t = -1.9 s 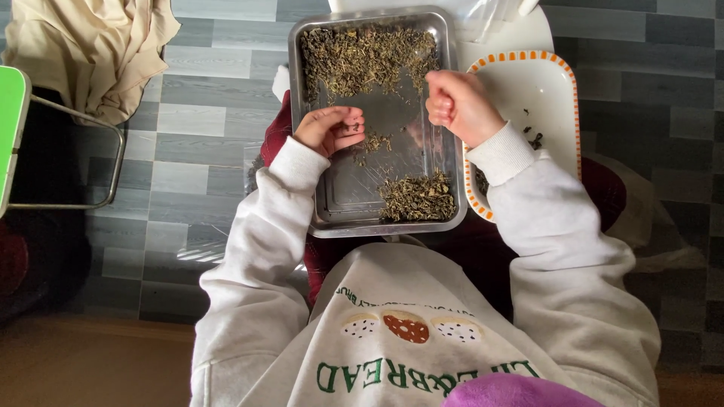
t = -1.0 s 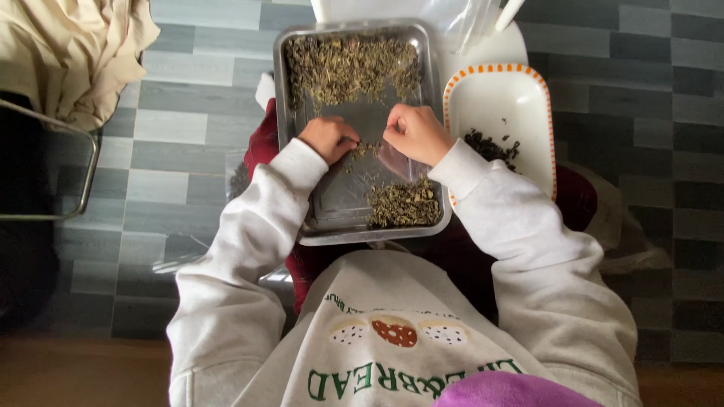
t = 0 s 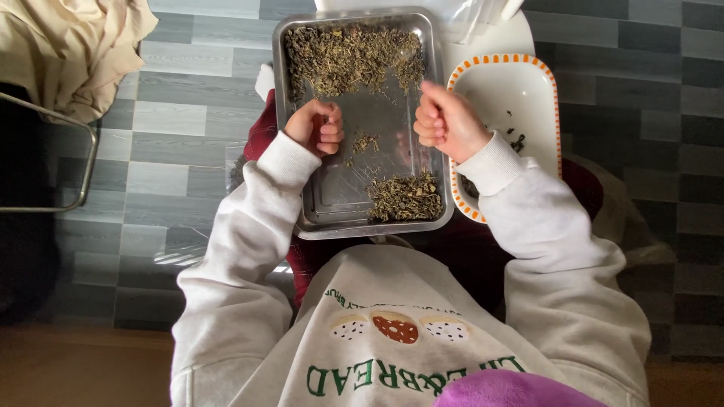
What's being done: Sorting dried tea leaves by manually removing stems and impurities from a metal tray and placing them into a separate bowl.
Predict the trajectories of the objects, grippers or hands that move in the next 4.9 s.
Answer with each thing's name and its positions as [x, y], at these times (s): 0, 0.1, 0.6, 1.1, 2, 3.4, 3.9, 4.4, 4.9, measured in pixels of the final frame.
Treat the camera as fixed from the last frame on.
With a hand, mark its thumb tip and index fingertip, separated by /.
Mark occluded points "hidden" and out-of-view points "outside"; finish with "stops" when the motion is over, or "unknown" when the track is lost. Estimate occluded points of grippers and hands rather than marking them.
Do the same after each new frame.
left hand: [331, 110]/[330, 119] [335, 107]/[330, 123] [363, 130]/[368, 123] [365, 135]/[364, 130] [346, 106]/[349, 110] [365, 106]/[404, 118] [514, 90]/[523, 93] [391, 133]/[391, 119] [470, 150]/[492, 142]
right hand: [427, 84]/[436, 115] [417, 97]/[433, 125] [409, 155]/[413, 156] [408, 108]/[409, 111] [385, 137]/[381, 137] [534, 149]/[526, 154] [575, 155]/[554, 133] [540, 159]/[538, 149] [565, 170]/[558, 164]

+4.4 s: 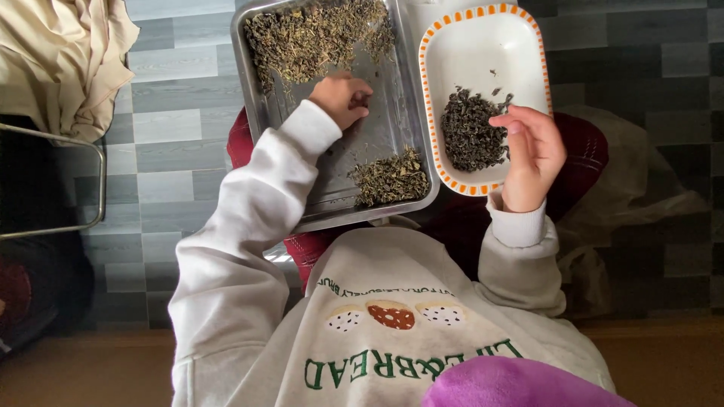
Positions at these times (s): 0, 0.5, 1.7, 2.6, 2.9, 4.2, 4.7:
left hand: [368, 113]/[367, 98] [447, 121]/[469, 109] [401, 197]/[395, 156] [406, 178]/[383, 187] [389, 236]/[415, 181] [205, 186]/[184, 190] [235, 65]/[235, 60]
right hand: [514, 123]/[512, 112] [543, 132]/[536, 126] [423, 205]/[426, 183] [437, 186]/[429, 173] [369, 237]/[368, 175] [597, 168]/[611, 156] [568, 167]/[609, 158]

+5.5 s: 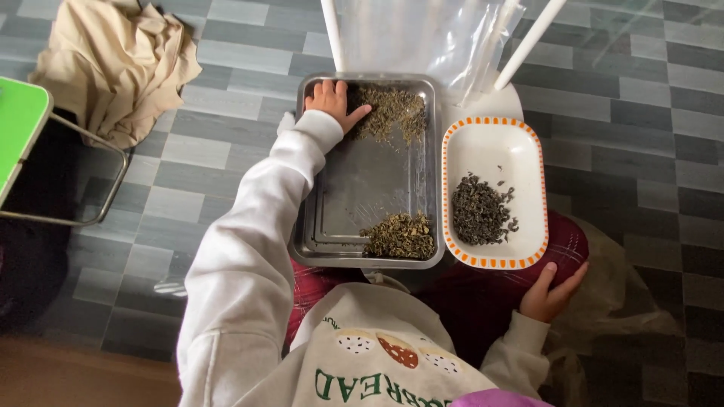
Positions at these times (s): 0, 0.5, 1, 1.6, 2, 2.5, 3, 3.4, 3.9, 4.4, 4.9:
pinch of dried tea leaves: hidden hidden hidden hidden hidden [345, 93] [343, 89] [348, 87] [374, 167] [364, 174] [368, 180]
left hand: [372, 110]/[341, 86] [372, 117]/[354, 88] [361, 96]/[359, 83] [350, 99]/[359, 90] [349, 98]/[356, 89] [346, 102]/[352, 94] [346, 97]/[351, 90] [356, 96]/[360, 87] [374, 179]/[383, 174] [359, 179]/[374, 164] [363, 162]/[373, 162]
right hand: [553, 266]/[588, 265] [554, 268]/[589, 266] [555, 266]/[590, 264] [556, 266]/[590, 264] [556, 267]/[590, 263] [554, 264]/[587, 261] [553, 264]/[585, 260] [552, 265]/[585, 260] [552, 263]/[582, 259] [552, 264]/[582, 260] [552, 222]/[560, 210]

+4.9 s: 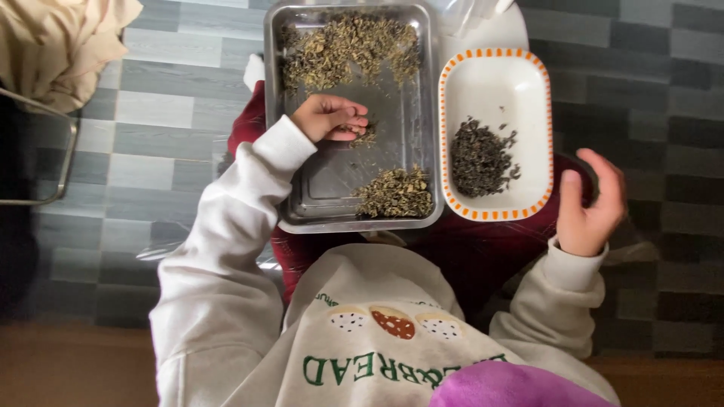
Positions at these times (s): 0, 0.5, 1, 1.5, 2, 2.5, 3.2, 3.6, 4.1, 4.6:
left hand: [354, 113]/[365, 112] [345, 129]/[364, 99] [340, 128]/[358, 99] [327, 76]/[358, 91] [302, 61]/[359, 91] [299, 61]/[356, 88] [306, 62]/[356, 91] [306, 63]/[356, 90] [357, 116]/[364, 104] [356, 126]/[352, 113]
right hand: [572, 171]/[582, 157] [395, 133]/[387, 124] [353, 130]/[357, 124] [385, 91]/[382, 92] [348, 116]/[356, 120] [347, 120]/[350, 122] [341, 124]/[339, 123] [341, 125]/[341, 125] [445, 138]/[445, 140] [473, 150]/[465, 147]

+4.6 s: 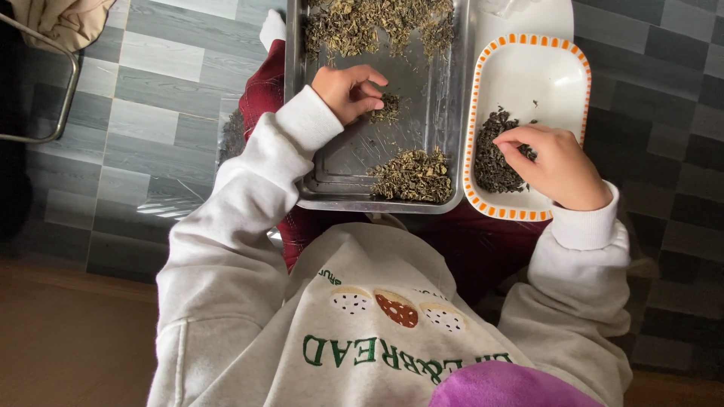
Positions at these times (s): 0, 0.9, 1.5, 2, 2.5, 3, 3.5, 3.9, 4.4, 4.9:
left hand: [384, 104]/[382, 90] [338, 63]/[344, 60] [389, 104]/[391, 99] [388, 109]/[390, 104] [382, 65]/[374, 72] [384, 61]/[363, 78] [387, 112]/[389, 109] [384, 101]/[386, 98] [376, 108]/[383, 102] [379, 103]/[380, 98]
right hand: [504, 146]/[496, 142] [381, 136]/[383, 137] [400, 109]/[403, 106] [405, 106]/[403, 108] [426, 94]/[426, 97] [413, 78]/[414, 99] [398, 89]/[403, 115] [399, 120]/[394, 121] [397, 127]/[396, 121] [405, 116]/[400, 115]

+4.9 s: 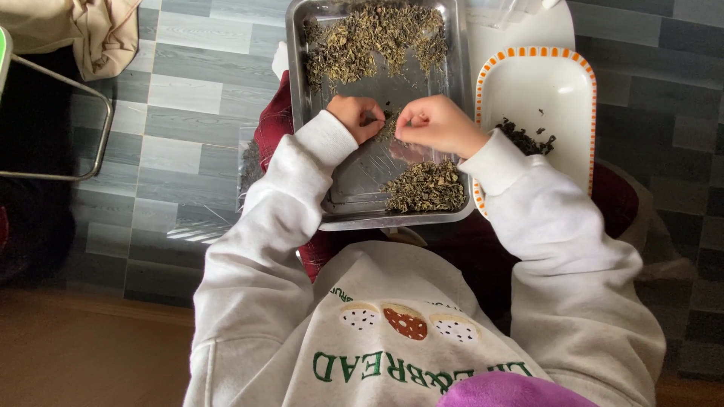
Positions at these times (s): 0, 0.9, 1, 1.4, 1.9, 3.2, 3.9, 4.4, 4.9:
pinch of dried tea leaves: [389, 128] [389, 128] [389, 128] [389, 128] [389, 128] [389, 128] [389, 128] [383, 130] [417, 176]
left hand: [380, 124]/[381, 119] [381, 102]/[373, 101] [383, 104]/[381, 93] [391, 106]/[392, 102] [398, 112]/[396, 112] [572, 208]/[596, 150] [386, 94]/[395, 91] [369, 109]/[388, 106] [418, 199]/[420, 155]
right hand: [403, 135]/[398, 134] [405, 118]/[401, 115] [401, 119]/[397, 116] [400, 120]/[399, 119] [492, 120]/[485, 116] [665, 194]/[609, 141] [649, 238]/[649, 193] [567, 212]/[558, 210] [427, 238]/[437, 203]

